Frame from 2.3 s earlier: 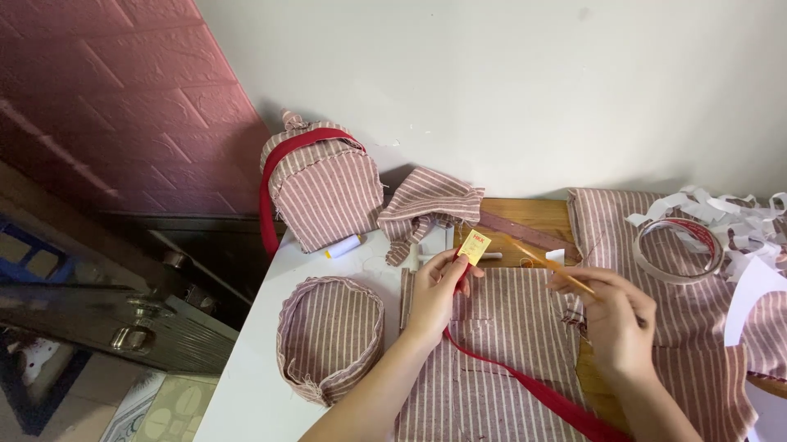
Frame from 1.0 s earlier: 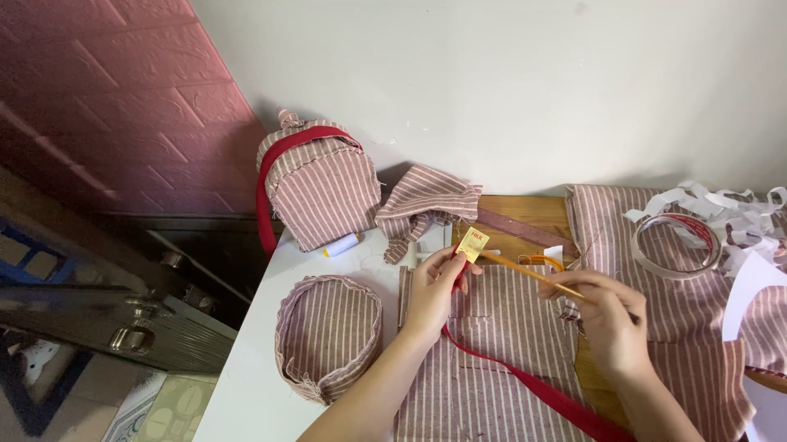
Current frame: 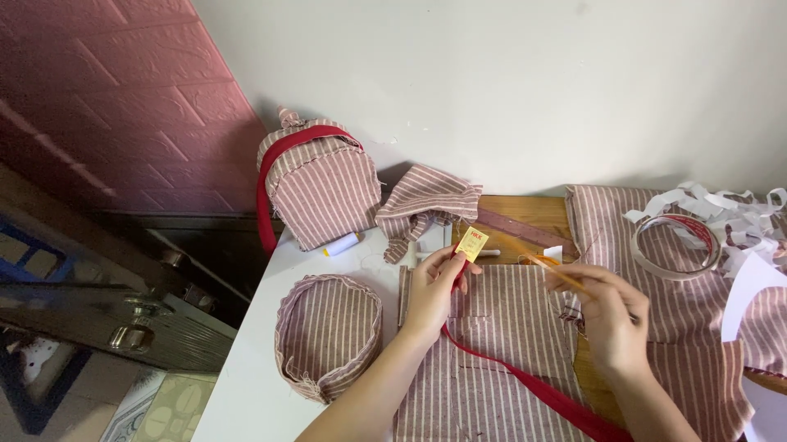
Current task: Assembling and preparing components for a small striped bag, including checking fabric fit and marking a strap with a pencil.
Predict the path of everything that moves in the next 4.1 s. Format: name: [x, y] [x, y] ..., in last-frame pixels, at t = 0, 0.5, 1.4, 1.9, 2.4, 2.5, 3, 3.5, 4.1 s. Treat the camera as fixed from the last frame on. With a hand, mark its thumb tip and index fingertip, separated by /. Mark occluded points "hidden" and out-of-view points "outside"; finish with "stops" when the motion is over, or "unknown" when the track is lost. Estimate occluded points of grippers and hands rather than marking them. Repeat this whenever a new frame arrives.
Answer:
orange pencil: [563, 276] [554, 285] [582, 266] [592, 278] [581, 282] stops
red strap with yellow label: [494, 360] [493, 359] [496, 360] [508, 368] stops
left hand: [463, 256]/[470, 245] [462, 255]/[469, 245] [466, 258]/[479, 251] [481, 268]/[487, 272] stops
right hand: [591, 285]/[560, 275] [585, 287]/[554, 280] [621, 268]/[596, 270] [612, 258]/[590, 274] [598, 259]/[574, 280] stops

